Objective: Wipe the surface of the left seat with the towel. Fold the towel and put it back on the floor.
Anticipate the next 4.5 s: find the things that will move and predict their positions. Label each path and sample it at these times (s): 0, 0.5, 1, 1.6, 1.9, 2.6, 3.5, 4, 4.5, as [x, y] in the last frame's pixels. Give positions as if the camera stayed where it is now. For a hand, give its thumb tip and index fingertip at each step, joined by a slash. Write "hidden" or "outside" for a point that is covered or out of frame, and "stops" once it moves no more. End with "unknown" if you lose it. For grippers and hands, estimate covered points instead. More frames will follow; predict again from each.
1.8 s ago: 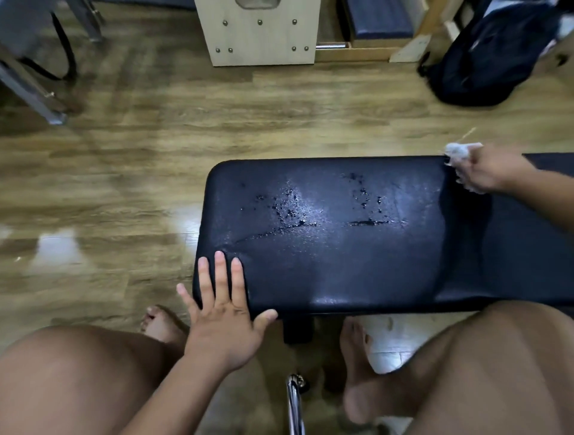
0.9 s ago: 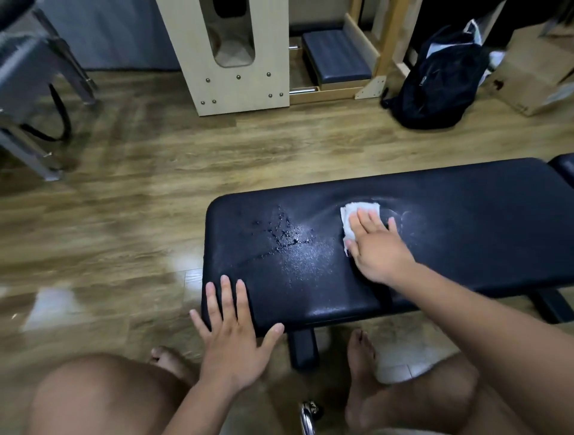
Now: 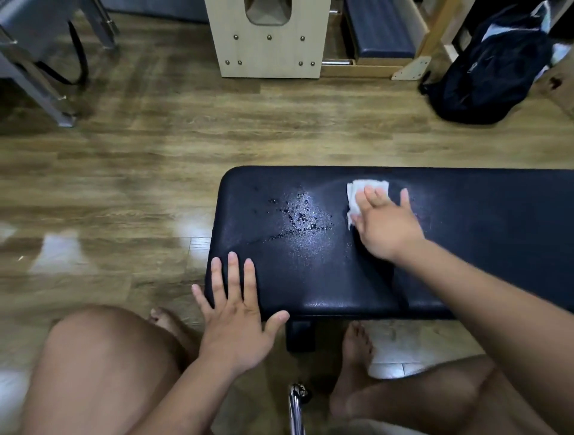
small white towel: [366, 199] [346, 295] [306, 167] [288, 228] [263, 179] [240, 171] [330, 378] [293, 366] [309, 365]
left hand: [287, 309]/[245, 262] [285, 303]/[241, 258] [285, 303]/[241, 256] [284, 302]/[241, 256] [274, 305]/[245, 256] [207, 323]/[208, 281] [333, 374]/[325, 365] [262, 340]/[259, 354] [296, 362]/[289, 334]
right hand: [358, 206]/[361, 190] [338, 326]/[340, 296] [297, 181]/[302, 165] [278, 240]/[280, 217] [255, 200]/[258, 183] [236, 177]/[240, 168] [347, 342]/[302, 348] [311, 348]/[303, 346] [327, 354]/[319, 338]

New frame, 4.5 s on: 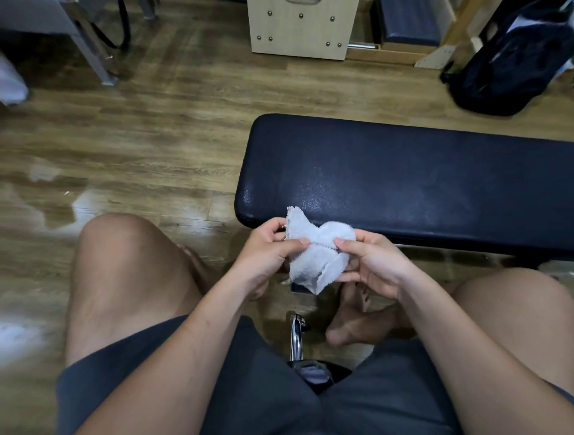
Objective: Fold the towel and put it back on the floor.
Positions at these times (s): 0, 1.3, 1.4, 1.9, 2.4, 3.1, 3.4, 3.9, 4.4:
small white towel: [317, 252] [260, 239] [272, 239] [294, 241] [368, 244] [407, 244] [359, 239] [446, 251] [476, 252]
left hand: [307, 244]/[304, 227] [246, 226]/[242, 227] [258, 227]/[253, 227] [273, 235]/[269, 229] [342, 245]/[346, 244] [377, 246]/[383, 244] [336, 236]/[339, 232] [421, 247]/[419, 246] [458, 244]/[470, 243]
right hand: [332, 245]/[326, 238] [278, 236]/[269, 236] [291, 237]/[282, 235] [304, 240]/[293, 237] [387, 239]/[383, 234] [424, 246]/[425, 241] [377, 244]/[375, 238] [475, 254]/[462, 260] [485, 256]/[472, 252]

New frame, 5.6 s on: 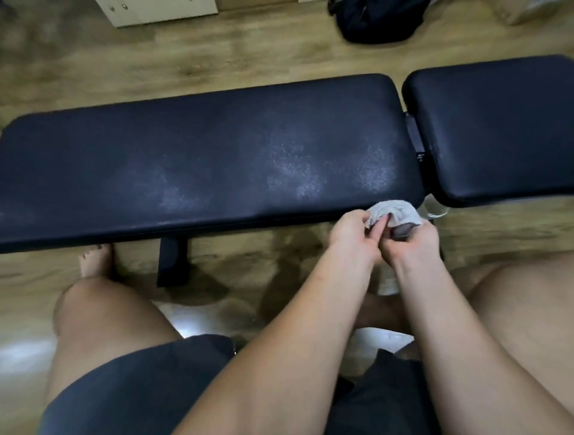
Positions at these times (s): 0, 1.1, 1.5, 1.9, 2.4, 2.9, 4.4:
small white towel: [395, 214] [436, 183] [320, 245] [302, 249] [269, 273] [235, 275] outside
left hand: [377, 215]/[378, 209] [416, 190]/[410, 183] [301, 250]/[299, 239] [274, 242]/[281, 232] [247, 272]/[243, 253] [207, 300]/[214, 277] outside
right hand: [397, 215]/[395, 200] [436, 189]/[433, 181] [328, 243]/[328, 235] [322, 242]/[311, 238] [288, 274]/[282, 246] [265, 269]/[271, 256] outside

